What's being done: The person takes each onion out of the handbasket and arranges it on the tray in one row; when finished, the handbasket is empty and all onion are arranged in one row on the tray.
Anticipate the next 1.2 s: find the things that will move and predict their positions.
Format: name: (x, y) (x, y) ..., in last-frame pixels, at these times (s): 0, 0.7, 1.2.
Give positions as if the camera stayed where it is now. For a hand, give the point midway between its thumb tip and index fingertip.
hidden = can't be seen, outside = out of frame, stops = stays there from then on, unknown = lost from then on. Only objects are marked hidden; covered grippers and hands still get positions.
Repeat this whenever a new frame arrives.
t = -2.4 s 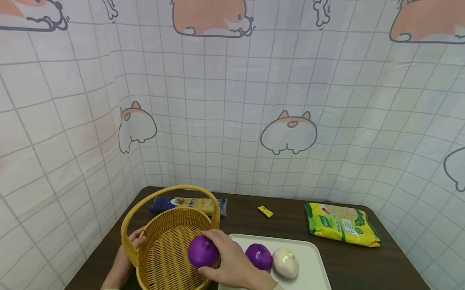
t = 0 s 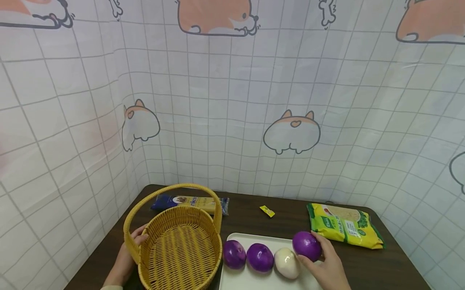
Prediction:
purple onion: (307, 246) (320, 258) (319, 265)
right hand: (300, 237) (313, 249) (310, 257)

